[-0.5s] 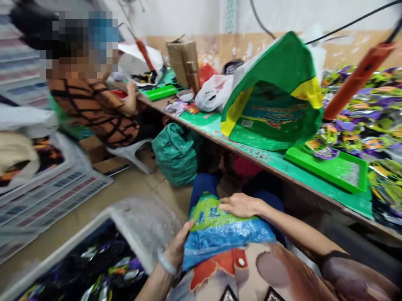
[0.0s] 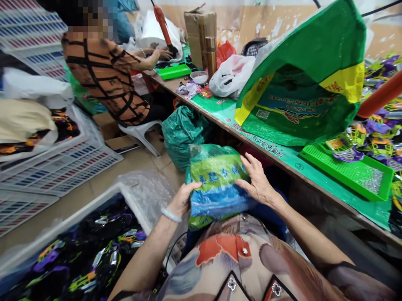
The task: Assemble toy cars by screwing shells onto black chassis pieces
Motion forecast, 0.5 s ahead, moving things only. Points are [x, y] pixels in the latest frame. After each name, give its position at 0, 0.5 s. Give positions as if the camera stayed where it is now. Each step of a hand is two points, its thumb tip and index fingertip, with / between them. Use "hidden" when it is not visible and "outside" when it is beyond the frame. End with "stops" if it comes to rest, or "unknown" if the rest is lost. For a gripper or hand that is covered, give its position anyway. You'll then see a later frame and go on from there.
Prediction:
right hand: [235, 182]/[240, 159] [238, 186]/[235, 182]

